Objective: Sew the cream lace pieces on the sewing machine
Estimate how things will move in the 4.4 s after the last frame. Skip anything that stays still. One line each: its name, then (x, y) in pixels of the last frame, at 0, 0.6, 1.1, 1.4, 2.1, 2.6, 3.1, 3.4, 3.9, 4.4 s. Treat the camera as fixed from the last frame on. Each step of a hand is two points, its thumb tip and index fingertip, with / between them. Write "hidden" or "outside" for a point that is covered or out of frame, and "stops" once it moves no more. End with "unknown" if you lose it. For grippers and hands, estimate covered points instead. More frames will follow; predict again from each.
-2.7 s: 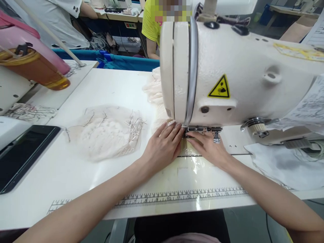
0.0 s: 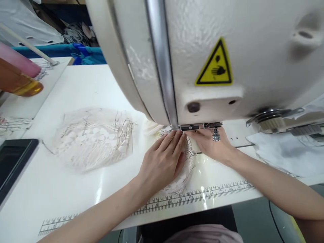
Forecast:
cream lace piece: (175, 162) (174, 161) (175, 159) (175, 151) (174, 147) (169, 141) (168, 140) (168, 139) (167, 139) (164, 139)
left hand: (184, 154)/(189, 136) (183, 151)/(188, 134) (184, 149)/(187, 133) (186, 161)/(186, 154) (183, 167)/(181, 161) (181, 153)/(183, 156) (182, 159)/(187, 153) (180, 157)/(187, 152) (182, 154)/(188, 150) (175, 153)/(180, 149)
right hand: (193, 133)/(186, 131) (192, 135)/(183, 128) (195, 134)/(187, 129) (198, 140)/(188, 143) (195, 146)/(193, 152) (193, 148)/(189, 152) (190, 152)/(186, 150) (191, 151)/(186, 150) (193, 145)/(187, 146) (186, 150)/(182, 153)

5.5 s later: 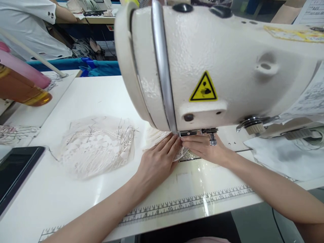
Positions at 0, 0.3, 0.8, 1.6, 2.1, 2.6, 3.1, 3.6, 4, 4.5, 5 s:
cream lace piece: (163, 140) (164, 140) (163, 139) (160, 136) (159, 136) (160, 135) (160, 134) (159, 133) stops
right hand: (190, 149)/(181, 147) (191, 145)/(182, 143) (190, 141)/(184, 138) (186, 147)/(178, 151) (187, 146)/(180, 151) (189, 145)/(183, 144) (195, 141)/(185, 138) (189, 145)/(179, 147) (188, 145)/(181, 149) (188, 145)/(179, 148) (191, 140)/(184, 142)

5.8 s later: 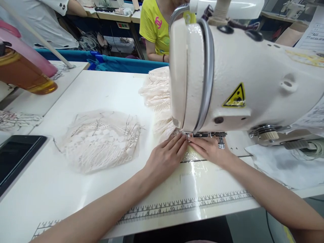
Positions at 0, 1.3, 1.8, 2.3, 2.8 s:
cream lace piece: (166, 126) (165, 127) (161, 122) (162, 115) (162, 115)
left hand: (182, 149)/(188, 141) (183, 148)/(186, 138) (182, 147)/(184, 136) (178, 148)/(182, 134) (178, 148)/(181, 134)
right hand: (193, 145)/(187, 138) (189, 148)/(187, 136) (195, 139)/(194, 139) unknown

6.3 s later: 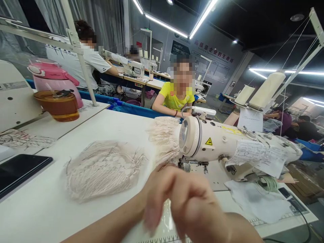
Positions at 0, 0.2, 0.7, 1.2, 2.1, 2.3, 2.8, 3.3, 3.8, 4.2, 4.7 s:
cream lace piece: (167, 150) (167, 150) (167, 150) (167, 150) (167, 150) (167, 150) (167, 150) (163, 163) hidden hidden hidden
cream lace piece: (105, 169) (105, 169) (105, 169) (111, 166) (171, 192) (172, 201) (165, 197) (167, 200) (173, 194) (167, 202) (166, 196)
right hand: (181, 216)/(179, 242) outside (197, 170)/(203, 178) (198, 170)/(205, 178) (196, 169)/(203, 177) (197, 170)/(197, 175) (192, 179)/(186, 182) (194, 178)/(186, 180) (192, 179)/(187, 180) (194, 177)/(187, 178) (191, 179)/(184, 176)

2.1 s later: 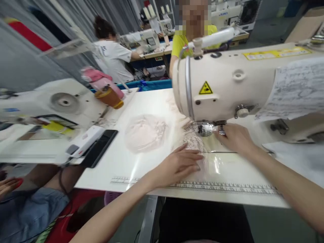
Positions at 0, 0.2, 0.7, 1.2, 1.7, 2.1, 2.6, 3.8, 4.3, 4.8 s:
cream lace piece: (184, 126) (184, 126) (184, 126) (182, 126) hidden hidden hidden hidden (179, 118) (179, 118)
cream lace piece: (191, 152) (195, 158) (189, 155) (191, 157) (196, 153) (191, 159) (190, 155) (190, 150) (189, 143) (194, 139)
left hand: (196, 167)/(202, 167) (203, 162)/(207, 153) (182, 121)/(181, 120) (181, 121)/(179, 126) (199, 145)/(203, 137) (194, 148)/(202, 137) (194, 145)/(200, 133) (195, 143)/(201, 133) (176, 166)/(184, 162) (185, 137)/(191, 142)
right hand: (217, 132)/(226, 139) (216, 133)/(218, 138) (209, 142)/(204, 145) (212, 140)/(203, 142) (209, 142)/(204, 143) (211, 140)/(204, 141) (210, 141)/(203, 139) (210, 140)/(202, 138) (213, 141)/(199, 139) (205, 141)/(200, 140)

